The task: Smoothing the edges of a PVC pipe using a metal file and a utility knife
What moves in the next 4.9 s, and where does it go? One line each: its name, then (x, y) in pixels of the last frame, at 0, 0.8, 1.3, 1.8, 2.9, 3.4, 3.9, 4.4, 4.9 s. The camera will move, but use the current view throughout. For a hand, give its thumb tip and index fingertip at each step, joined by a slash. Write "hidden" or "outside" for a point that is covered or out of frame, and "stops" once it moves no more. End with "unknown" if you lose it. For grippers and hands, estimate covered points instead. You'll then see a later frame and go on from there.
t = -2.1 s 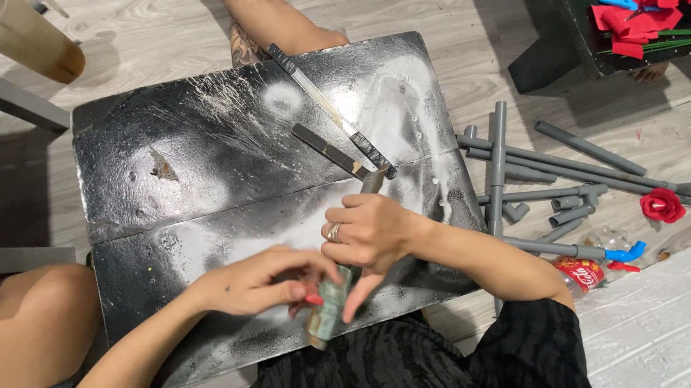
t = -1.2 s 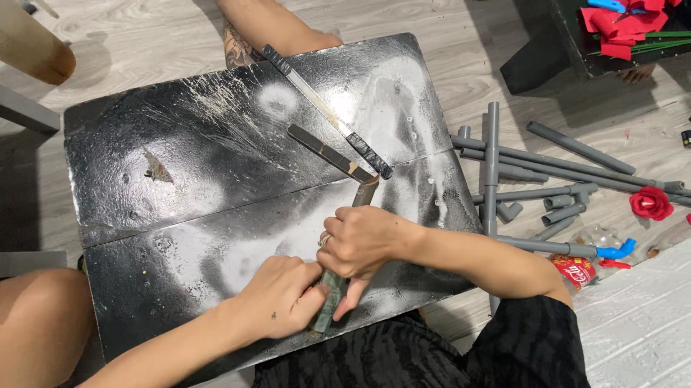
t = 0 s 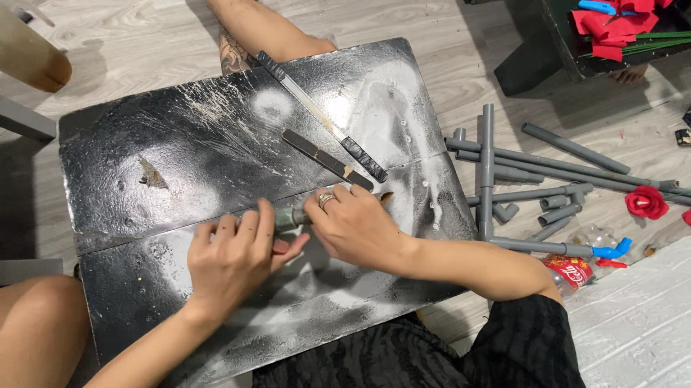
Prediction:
gray PVC pipe with red-handled valve: (308, 213) (300, 211) (303, 191) (304, 193) (293, 251) (287, 241) (311, 196) (309, 229) (331, 202)
left hand: (298, 236)/(262, 206) (281, 252)/(282, 209) (275, 231)/(274, 203) (247, 217)/(263, 211) (248, 287)/(278, 272) (237, 276)/(263, 255) (280, 235)/(287, 235) (274, 275)/(283, 255) (293, 260)/(306, 214)
right hand: (313, 223)/(312, 203) (311, 219)/(301, 200) (309, 202)/(305, 181) (309, 203)/(308, 187) (316, 238)/(303, 225) (299, 220)/(288, 216) (311, 190)/(299, 190) (310, 204)/(295, 198) (318, 209)/(308, 214)

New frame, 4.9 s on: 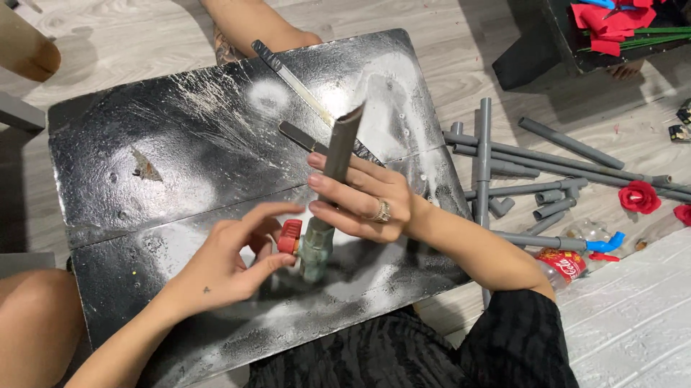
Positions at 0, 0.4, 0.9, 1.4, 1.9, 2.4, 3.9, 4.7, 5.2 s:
gray PVC pipe with red-handled valve: (329, 196) (319, 205) (296, 217) (257, 209) (263, 211) (243, 218) (253, 223) (254, 214) (255, 212)
long metal blade with black taped ends: (317, 107) (317, 107) (317, 107) (311, 104) (302, 114) (252, 136) (244, 167) (229, 156) (227, 154)
left hand: (291, 255)/(304, 208) (273, 267)/(285, 255) (309, 243)/(301, 191) (268, 196)/(265, 176) (272, 204)/(269, 176) (252, 206)/(266, 171) (267, 194)/(278, 192) (260, 188)/(271, 171) (262, 186)/(278, 171)
right hand: (317, 203)/(307, 208) (311, 192)/(308, 200) (300, 213)/(276, 212) (343, 155)/(356, 141) (346, 153)/(356, 147) (318, 163)/(306, 146) (302, 189)/(279, 179) (307, 176)/(280, 164) (313, 170)/(284, 160)

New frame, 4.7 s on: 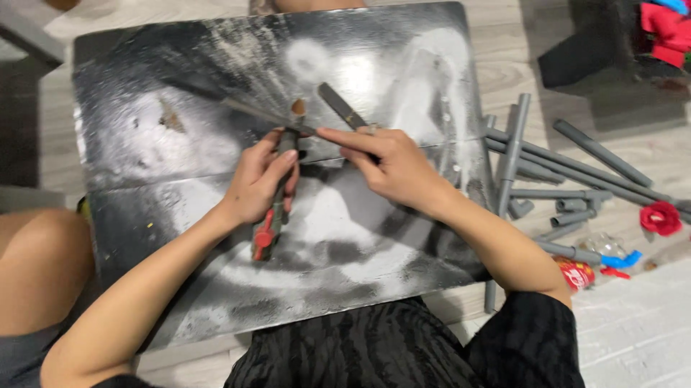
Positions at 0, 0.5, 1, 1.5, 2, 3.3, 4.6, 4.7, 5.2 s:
long metal blade with black taped ends: (265, 116) (265, 113) (265, 112) (276, 119) (266, 119) (272, 126) (277, 126) (277, 126) (301, 72)
left hand: (290, 155)/(303, 138) (294, 153)/(311, 139) (293, 154)/(312, 137) (292, 156)/(306, 146) (295, 158)/(305, 153) (288, 156)/(301, 162) (278, 146)/(295, 139) (279, 145)/(296, 139) (281, 145)/(297, 129)
right hand: (343, 149)/(319, 132) (350, 144)/(322, 128) (351, 142)/(322, 127) (340, 153)/(318, 132) (336, 152)/(312, 135) (337, 154)/(315, 147) (342, 152)/(320, 142) (341, 152)/(321, 142) (359, 131)/(348, 99)

